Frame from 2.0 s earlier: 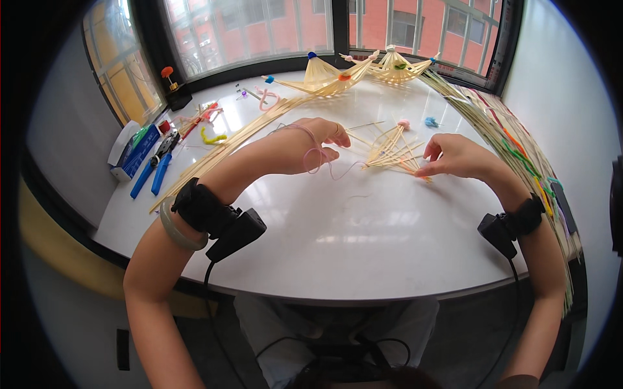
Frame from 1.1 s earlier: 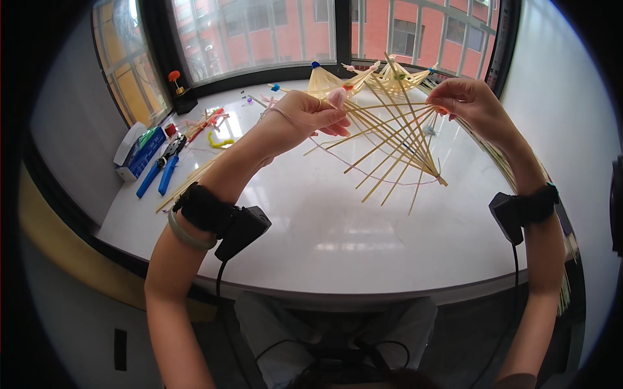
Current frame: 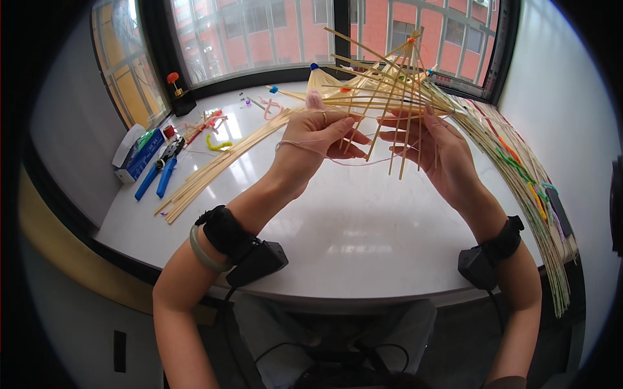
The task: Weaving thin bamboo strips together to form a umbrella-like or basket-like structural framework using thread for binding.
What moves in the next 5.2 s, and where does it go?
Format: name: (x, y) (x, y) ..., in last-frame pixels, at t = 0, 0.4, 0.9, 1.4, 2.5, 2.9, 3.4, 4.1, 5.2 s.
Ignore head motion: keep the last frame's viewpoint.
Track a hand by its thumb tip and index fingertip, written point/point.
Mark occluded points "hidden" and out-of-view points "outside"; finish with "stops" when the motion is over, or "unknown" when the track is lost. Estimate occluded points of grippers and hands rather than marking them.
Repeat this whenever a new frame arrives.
woven bamboo strip framework: (394, 95) (390, 108) (396, 119) (380, 158) (358, 145) (366, 149) (375, 161) (359, 146) (358, 143)
thin pink thread: (341, 162) (349, 185) (312, 170) (322, 187) (325, 175) (329, 176) (336, 182) (322, 168) (347, 184)
fluffy pink pipe-cleaner coil: (313, 100) (310, 122) (323, 135) (337, 221) (336, 219) (331, 224) (325, 229) (310, 214) (312, 210)
left hand: (352, 117)/(363, 119) (370, 137)/(379, 142) (366, 171)/(366, 175) (353, 129)/(356, 155) (346, 144)/(359, 160) (349, 149)/(361, 166) (363, 159)/(370, 178) (347, 143)/(353, 165) (346, 146)/(351, 161)
right hand: (430, 107)/(395, 113) (426, 114)/(393, 117) (420, 116)/(397, 128) (403, 151)/(394, 168) (407, 142)/(399, 148) (407, 151)/(401, 150) (395, 143)/(390, 145) (407, 150)/(399, 152) (397, 143)/(391, 137)

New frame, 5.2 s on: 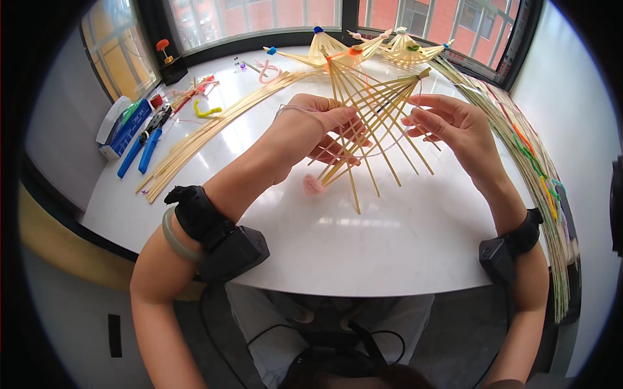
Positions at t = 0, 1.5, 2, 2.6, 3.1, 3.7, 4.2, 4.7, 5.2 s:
woven bamboo strip framework: (371, 109) (368, 188) (372, 191) (376, 195) (379, 197) (388, 192) (382, 195) (364, 184) (350, 182)
thin pink thread: (355, 156) (325, 247) (329, 252) (339, 259) (341, 262) (344, 251) (345, 257) (319, 247) (296, 235)
fluffy pink pipe-cleaner coil: (313, 185) (349, 298) (362, 311) hidden hidden hidden hidden hidden hidden
left hand: (357, 111)/(361, 129) (377, 144)/(362, 147) (394, 157)/(384, 158) (396, 150)/(386, 152) (401, 160)/(393, 162) (386, 163)/(382, 156) (389, 173)/(375, 166) (378, 159)/(360, 157) (373, 156)/(365, 149)
right hand: (418, 112)/(409, 106) (410, 156)/(397, 153) (404, 161)/(402, 165) (409, 174)/(408, 175) (411, 172)/(410, 173) (400, 143)/(401, 150) (396, 146)/(394, 147) (415, 137)/(409, 144) (413, 179)/(410, 182)

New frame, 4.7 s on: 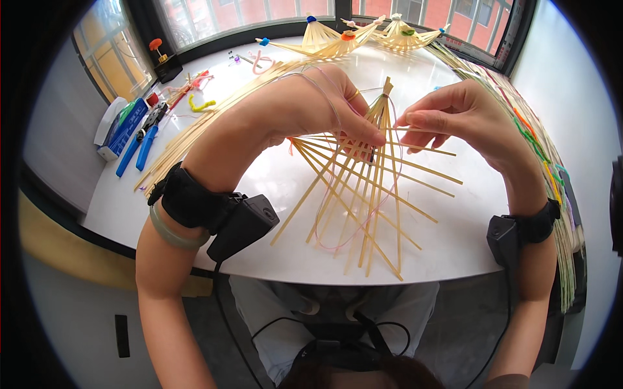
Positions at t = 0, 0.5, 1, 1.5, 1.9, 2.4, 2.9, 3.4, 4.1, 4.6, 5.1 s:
woven bamboo strip framework: (362, 167) (348, 165) (364, 93) (394, 42) (384, 45) (378, 50) (385, 50) (391, 53) (408, 50) (400, 44) (388, 48)
thin pink thread: (317, 233) (294, 222) (314, 92) (328, 67) (297, 79) (292, 93) (300, 92) (302, 93) (320, 78) (320, 78) (327, 78)
left hand: (376, 140)/(357, 140) (370, 137)/(362, 131) (325, 9)/outside (380, 101)/(369, 122) (389, 101)/(387, 109) (383, 108)/(383, 111) (384, 102)/(383, 107) (388, 104)/(387, 105) (373, 77)/(375, 96) (376, 100)/(373, 100) (384, 110)/(379, 109)
right hand: (412, 117)/(407, 124) (412, 160)/(410, 164) (414, 124)/(411, 131) (424, 87)/(413, 91) (409, 99)/(405, 101) (397, 110)/(397, 109) (389, 113)/(398, 110) (390, 113)/(388, 117) (395, 110)/(394, 119) (398, 104)/(394, 113) (395, 108)/(390, 119)

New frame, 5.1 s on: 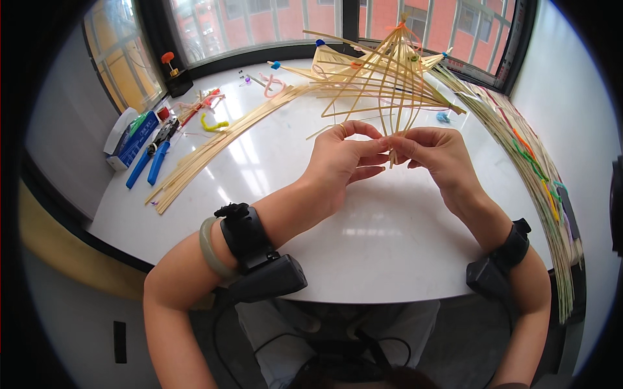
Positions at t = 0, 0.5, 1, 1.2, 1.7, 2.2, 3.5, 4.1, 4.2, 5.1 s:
woven bamboo strip framework: (389, 80) (405, 77) (399, 74) (395, 76) (397, 77) (390, 86) (389, 90) (412, 83) (412, 82) (410, 75)
thin pink thread: (333, 109) (325, 103) (327, 104) (322, 111) (316, 111) (304, 115) (331, 116) (366, 118) (368, 116) (373, 112)
left hand: (385, 139)/(380, 138) (378, 134)/(366, 133) (385, 132)/(383, 134) (392, 134)/(392, 139) (395, 137)/(387, 140) (390, 140)/(370, 142) (381, 151)/(378, 148) (350, 122)/(344, 117) (353, 119)/(349, 118) (377, 129)/(373, 127)
right hand: (395, 138)/(390, 148) (401, 134)/(396, 140) (397, 136)/(391, 141) (400, 135)/(391, 138) (403, 132)/(393, 140) (399, 137)/(391, 148) (391, 153)/(385, 163) (406, 137)/(399, 150) (407, 136)/(400, 149) (403, 135)/(392, 142)

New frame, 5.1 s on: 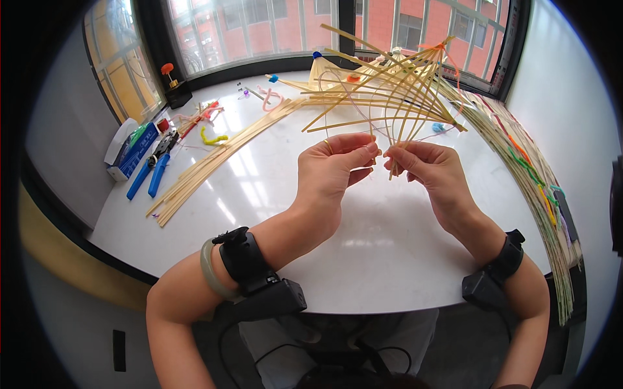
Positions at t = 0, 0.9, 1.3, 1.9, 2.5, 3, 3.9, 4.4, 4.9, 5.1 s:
woven bamboo strip framework: (404, 89) (399, 105) (397, 107) (388, 109) (420, 92) (423, 88) (397, 93) (391, 93) (380, 95) (366, 100)
thin pink thread: (368, 126) (355, 153) (367, 162) (336, 131) (342, 147) (341, 143) (369, 122) (366, 144) (362, 152) (356, 152)
left hand: (372, 144)/(369, 141) (389, 157)/(371, 156) (391, 166)/(365, 159) (389, 172)/(367, 169) (335, 106)/(330, 105) (331, 110)/(332, 104) (382, 141)/(379, 143) (381, 143)/(381, 143) (382, 148)/(382, 147) (379, 150)/(377, 149)
right hand: (397, 149)/(386, 156) (397, 152)/(387, 155) (396, 161)/(385, 165) (390, 159)/(383, 169) (417, 134)/(407, 145) (416, 132)/(405, 143) (400, 137)/(392, 145) (400, 141)/(390, 145) (397, 141)/(387, 147) (391, 148)/(378, 147)

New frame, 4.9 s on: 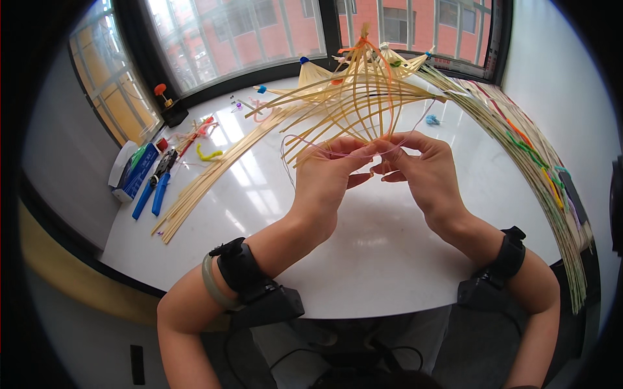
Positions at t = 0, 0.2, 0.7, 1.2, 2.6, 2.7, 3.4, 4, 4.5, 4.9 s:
woven bamboo strip framework: (362, 95) (350, 102) (355, 95) (359, 86) (358, 105) (352, 109) (337, 107) (339, 104) (337, 105) (348, 99)
thin pink thread: (350, 156) (346, 155) (309, 137) (305, 130) (298, 145) (285, 160) (282, 164) (281, 160) (279, 169) (284, 172)
left hand: (370, 149)/(370, 148) (368, 151)/(367, 151) (369, 147)/(368, 151) (368, 147)/(377, 146) (383, 156)/(389, 159) (379, 158)/(385, 160) (376, 155)/(382, 153) (373, 151)/(383, 148) (366, 144)/(372, 149) (368, 147)/(376, 155)
right hand: (385, 140)/(377, 147) (379, 148)/(367, 148) (381, 150)/(374, 136) (385, 144)/(388, 128) (389, 161)/(384, 150) (386, 163)/(381, 155) (386, 159)/(373, 172) (387, 156)/(375, 168) (382, 153)/(370, 163) (385, 152)/(368, 163)

